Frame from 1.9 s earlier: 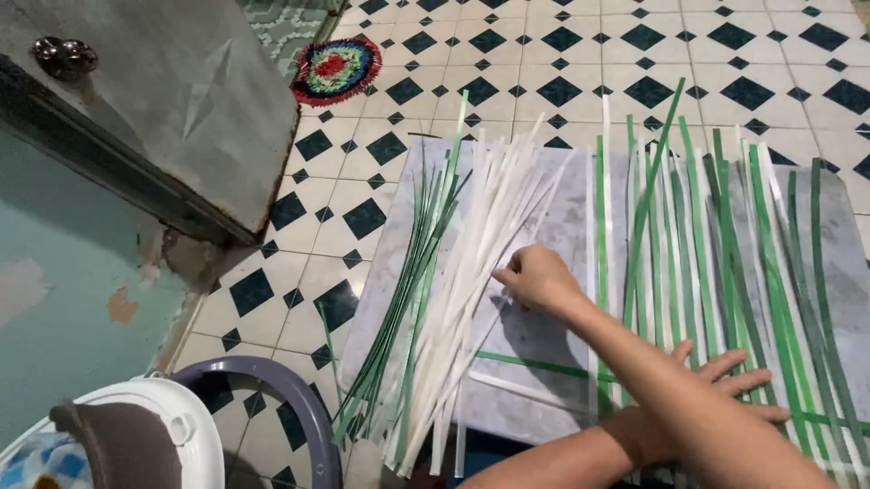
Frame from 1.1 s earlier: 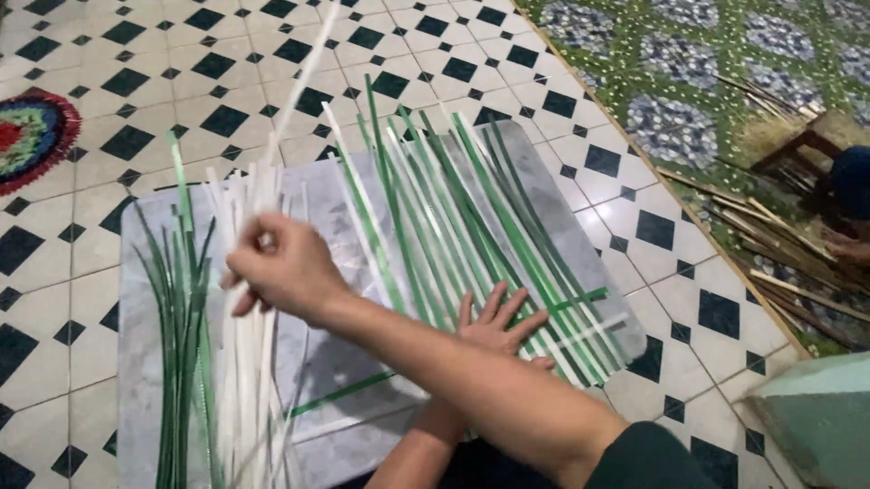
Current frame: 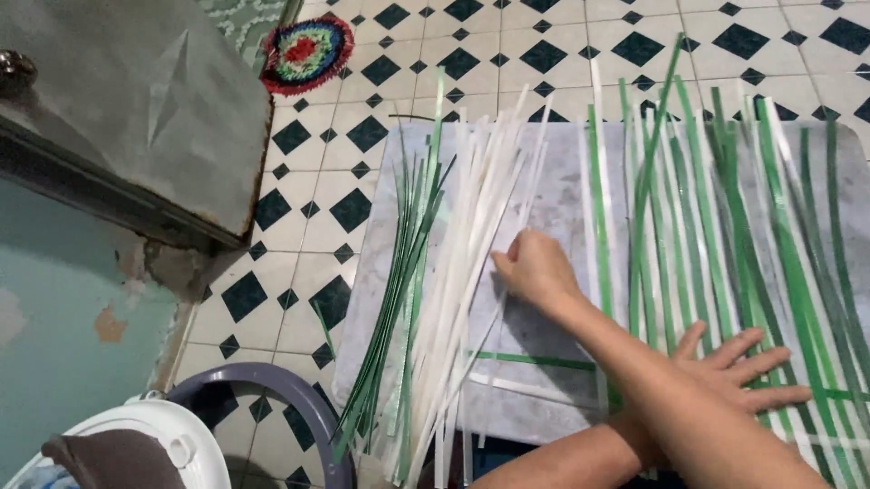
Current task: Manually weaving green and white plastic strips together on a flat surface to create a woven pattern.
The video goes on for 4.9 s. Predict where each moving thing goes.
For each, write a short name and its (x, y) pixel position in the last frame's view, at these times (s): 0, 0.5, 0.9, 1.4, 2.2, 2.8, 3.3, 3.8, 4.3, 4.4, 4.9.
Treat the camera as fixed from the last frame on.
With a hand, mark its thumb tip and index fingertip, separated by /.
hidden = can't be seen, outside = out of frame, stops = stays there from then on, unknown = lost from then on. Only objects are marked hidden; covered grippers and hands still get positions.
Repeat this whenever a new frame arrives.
white plastic strip: (507, 272) (524, 244) stops
white plastic strip: hidden (480, 272) (483, 245) outside outside (840, 295) (840, 301) (840, 304) (856, 309) stops
left hand: (734, 409)/(789, 367) (767, 460)/(804, 382) (777, 435)/(807, 391) (827, 454)/(834, 387) (820, 445)/(839, 378) (821, 449)/(836, 381) (824, 447)/(847, 380) (824, 454)/(852, 385) (826, 458)/(845, 389) (832, 458)/(852, 388) (834, 454)/(833, 391)
right hand: (494, 254)/(516, 262) (482, 271)/(489, 287) (490, 225)/(499, 242) outside outside outside outside outside outside outside (705, 317)/(679, 279)

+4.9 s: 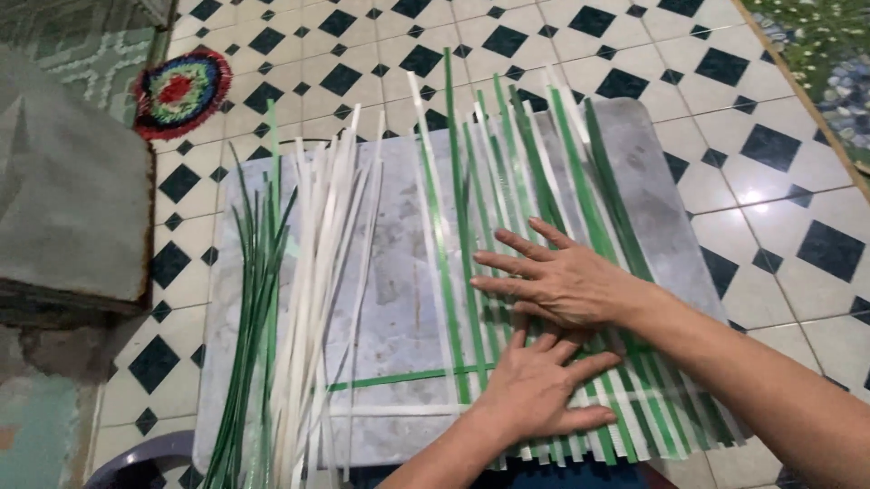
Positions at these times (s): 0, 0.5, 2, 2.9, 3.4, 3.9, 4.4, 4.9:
white plastic strip: (652, 272) (652, 272) (652, 272) (652, 272) (653, 258) (662, 256) (643, 246) (652, 246)
dark green plastic strip: (632, 265) (632, 265) (632, 265) (632, 265) (621, 259) (626, 259) (608, 257) (598, 265)
right hand: (515, 308)/(477, 280) (500, 317)/(455, 275) (419, 374)/(415, 381) (741, 336)/(734, 345) (707, 417)/(702, 427) (710, 416)/(703, 431) (710, 399)/(708, 418) (708, 402)/(708, 424)

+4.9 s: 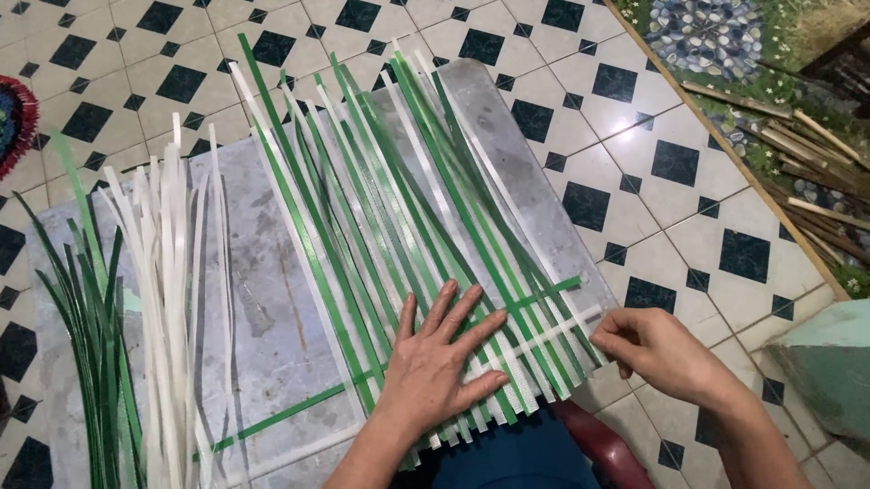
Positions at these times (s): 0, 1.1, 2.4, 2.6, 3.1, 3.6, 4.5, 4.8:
white plastic strip: hidden hidden hidden hidden (200, 357) (87, 332) (126, 318) (623, 129)
dark green plastic strip: (478, 231) (493, 246) (493, 231) stops
left hand: (510, 377)/(506, 310) (508, 379)/(504, 313) (487, 397)/(483, 325) (493, 392)/(493, 330) (497, 376)/(496, 318) (498, 388)/(497, 325) (487, 373)/(488, 310) (498, 387)/(496, 317)
right hand: (591, 336)/(595, 355) (580, 350)/(604, 358) (441, 326)/(445, 312) (225, 400)/(248, 395) (195, 359)/(216, 355) (85, 342)/(90, 346) (115, 307)/(137, 303) (651, 3)/outside

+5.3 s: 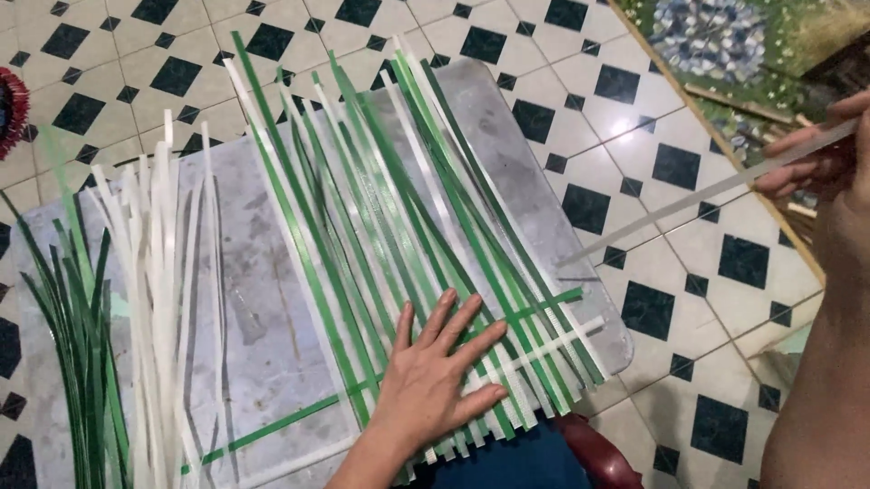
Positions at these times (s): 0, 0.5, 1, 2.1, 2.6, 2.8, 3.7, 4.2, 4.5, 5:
white plastic strip: (802, 151) (752, 170) (715, 209) (693, 216) (693, 216) (684, 233) (685, 257) (686, 259) (685, 265) (676, 274)
left hand: (508, 390)/(506, 321) (510, 383)/(508, 316) (511, 384)/(509, 314) (511, 385)/(508, 314) (510, 383)/(508, 312) (511, 383)/(508, 312) (515, 395)/(511, 313) (528, 382)/(514, 303) (527, 289)/(535, 265) (526, 290)/(534, 262)
right hand: (853, 126)/(818, 114) (778, 148)/(752, 152) (716, 202)/(709, 201) (633, 234)/(638, 226) (626, 242)/(632, 233) (621, 250)/(629, 242) (620, 265)/(629, 259) (621, 265)/(630, 260) (629, 270)/(632, 263) (622, 277)/(628, 269)

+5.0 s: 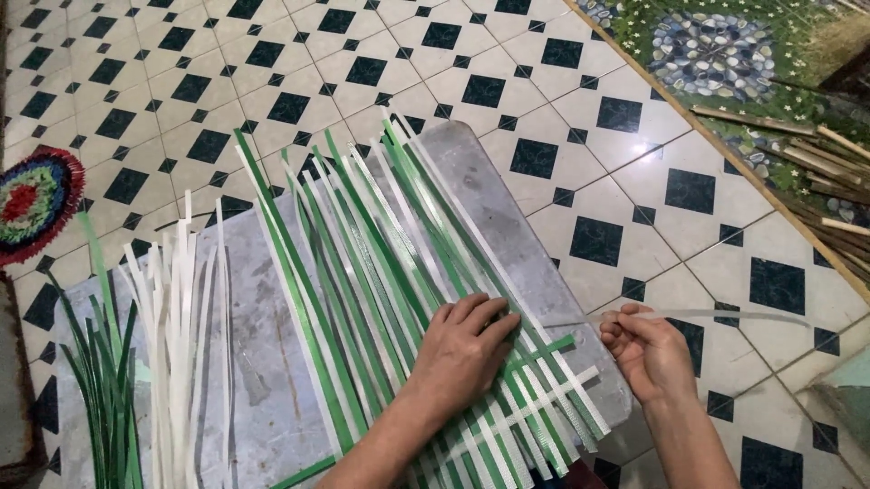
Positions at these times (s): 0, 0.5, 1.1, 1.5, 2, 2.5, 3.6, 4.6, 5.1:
white plastic strip: (673, 314) (689, 328) (694, 333) (699, 334) (700, 326) (717, 311) (710, 328) (690, 334) (688, 339)
dark green plastic strip: hidden hidden hidden hidden hidden hidden (472, 284) (464, 298) (469, 305)
left hand: (510, 341)/(516, 313) (513, 343)/(518, 313) (514, 345)/(523, 313) (515, 344)/(522, 314) (515, 349)/(523, 314) (499, 332)/(515, 297) (495, 284)/(504, 261) (503, 287)/(505, 275) (502, 288)/(509, 271)

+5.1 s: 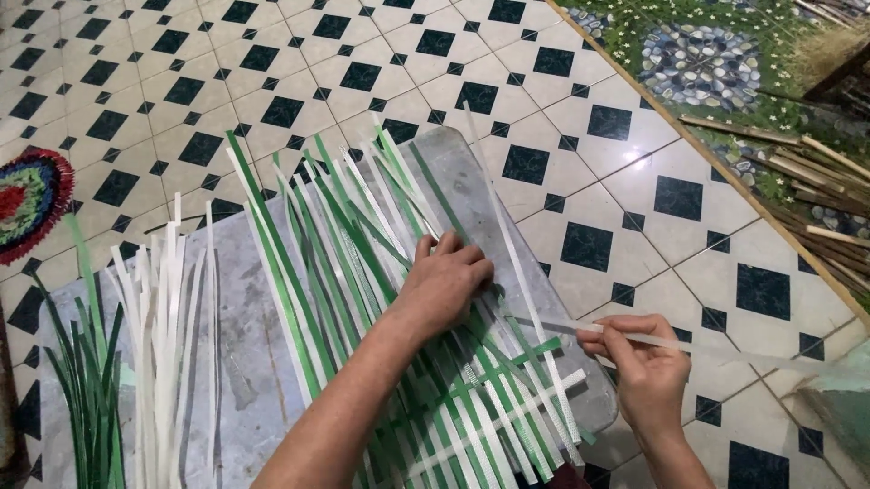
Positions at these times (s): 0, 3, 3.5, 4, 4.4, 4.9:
white plastic strip: (519, 278) (492, 294) (487, 301) (480, 291) (509, 291) (500, 291)
white plastic strip: (666, 344) (611, 290) stops
right hand: (604, 330)/(607, 328) (509, 293)/(511, 266) (502, 297)/(504, 275) (615, 401)/(600, 421) (597, 433)/(596, 448) (584, 437)/(576, 443)

